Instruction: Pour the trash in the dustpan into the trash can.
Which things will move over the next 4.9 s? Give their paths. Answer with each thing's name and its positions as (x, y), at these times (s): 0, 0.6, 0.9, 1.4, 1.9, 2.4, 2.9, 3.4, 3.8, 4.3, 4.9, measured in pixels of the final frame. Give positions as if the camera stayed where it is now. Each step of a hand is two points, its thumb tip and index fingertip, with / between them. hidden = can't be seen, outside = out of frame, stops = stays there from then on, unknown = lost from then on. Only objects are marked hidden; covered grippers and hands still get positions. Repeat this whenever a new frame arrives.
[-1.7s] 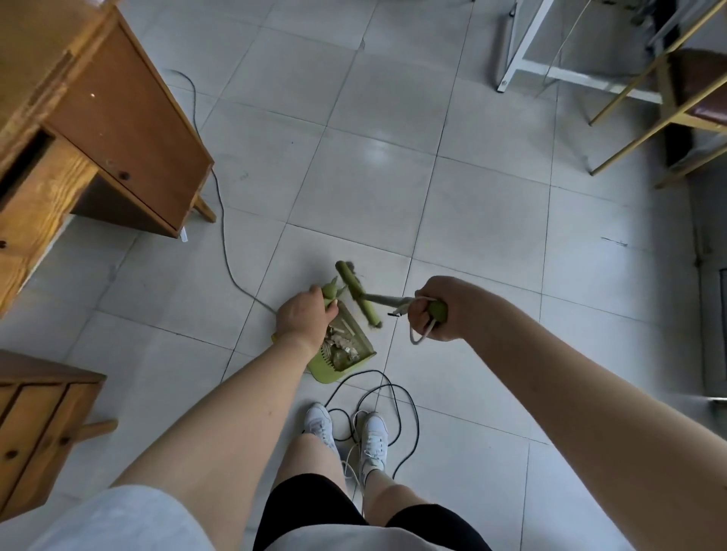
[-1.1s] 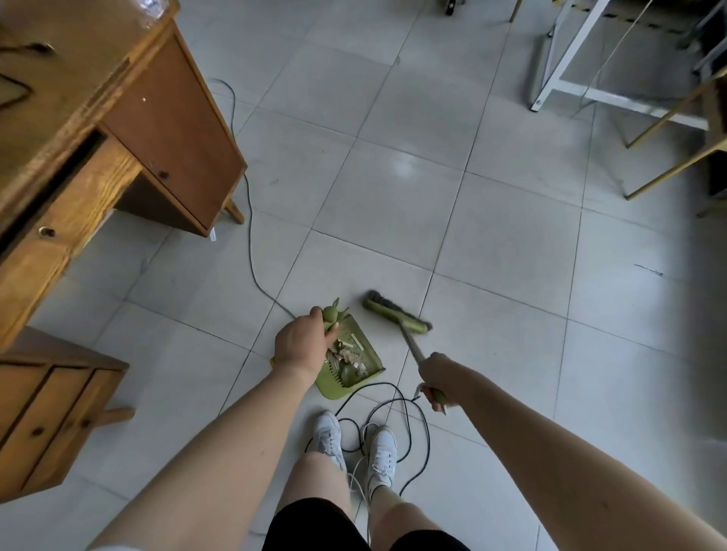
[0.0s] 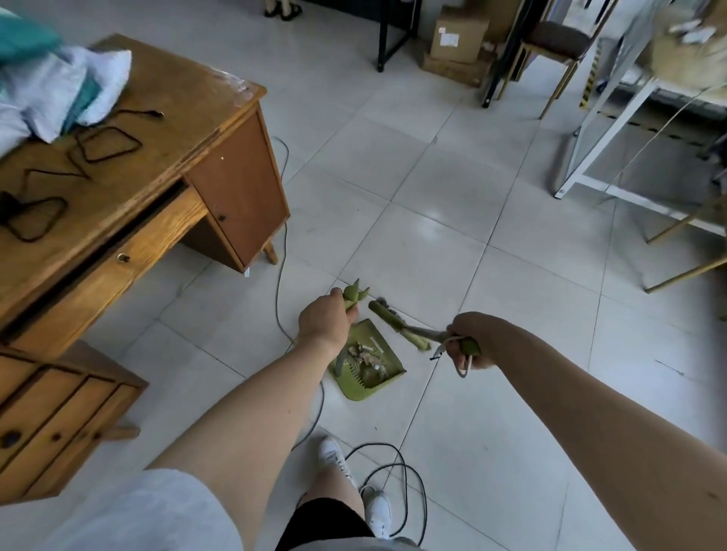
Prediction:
green long-handled dustpan: (362, 358) (276, 322) (232, 337) (191, 437) outside outside outside outside outside outside outside
green broom with cord loop: (417, 332) (299, 266) (241, 270) (158, 358) outside outside outside hidden hidden outside outside
pile of dust and paper scraps: (368, 361) (284, 325) (239, 335) (207, 425) outside outside outside outside outside hidden hidden
left hand: (356, 300)/(339, 306) (268, 257)/(250, 264) (207, 268)/(193, 281) (68, 412)/(38, 447) outside unknown
right hand: (457, 337)/(451, 336) (331, 238)/(318, 237) (247, 227)/(241, 223) (117, 324)/(119, 330) outside outside unknown

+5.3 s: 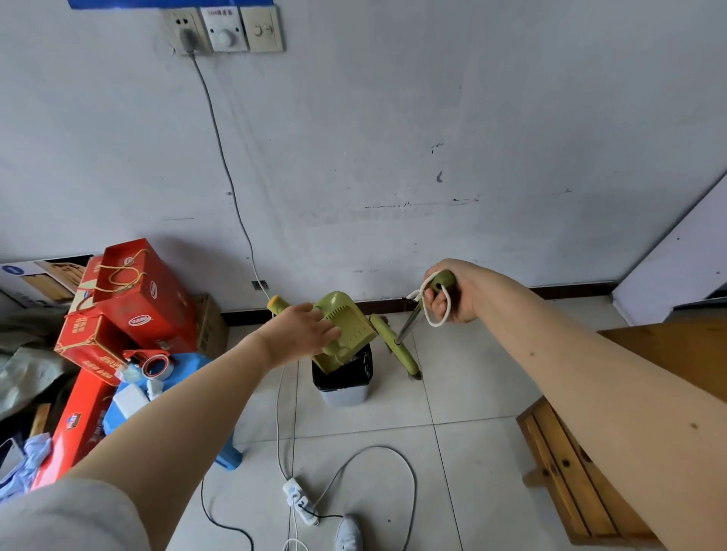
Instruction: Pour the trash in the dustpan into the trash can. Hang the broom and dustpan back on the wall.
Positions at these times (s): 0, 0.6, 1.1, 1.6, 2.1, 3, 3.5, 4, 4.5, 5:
green long-handled dustpan: (340, 328) (343, 345) (405, 359) (458, 293) (419, 211) (453, 178) (472, 154) (497, 144) (501, 110) (480, 89)
green broom with cord loop: (408, 325) (405, 297) (453, 260) (496, 172) (470, 129) (463, 72) (483, 63) (505, 78) (540, 62) (510, 60)
left hand: (304, 341)/(314, 335) (349, 288)/(336, 266) (418, 226)/(413, 193) (497, 113)/(454, 115) (490, 51)/(465, 55) outside outside outside outside outside
right hand: (427, 291)/(421, 298) (418, 220)/(414, 232) (444, 124)/(453, 138) outside outside (453, 49)/(447, 42) (446, 68)/(455, 71) (469, 86)/(477, 89) (488, 129)/(485, 131) outside

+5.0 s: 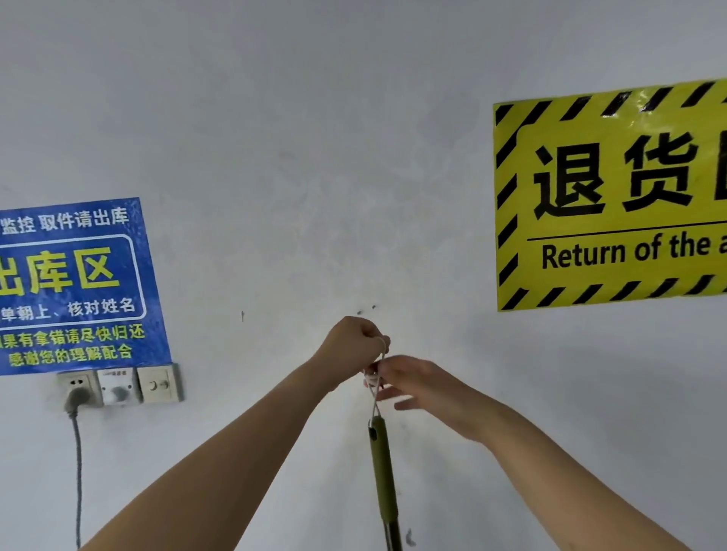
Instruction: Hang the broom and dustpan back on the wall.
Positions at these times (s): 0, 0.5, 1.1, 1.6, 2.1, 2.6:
green long-handled dustpan: (367, 521) (344, 472) (347, 437) (362, 447) (354, 460) (343, 476)
green broom with cord loop: (387, 506) (356, 442) (364, 410) (375, 421) (372, 414) (357, 443)
left hand: (378, 342)/(383, 353) (358, 314)/(361, 317) (347, 306)/(361, 290) (354, 305)/(357, 309) (364, 314)/(357, 315) (348, 290)/(346, 308)
right hand: (377, 365)/(369, 377) (358, 329)/(353, 333) (367, 308)/(369, 314) (381, 308)/(384, 319) (373, 310)/(376, 323) (355, 298)/(362, 315)

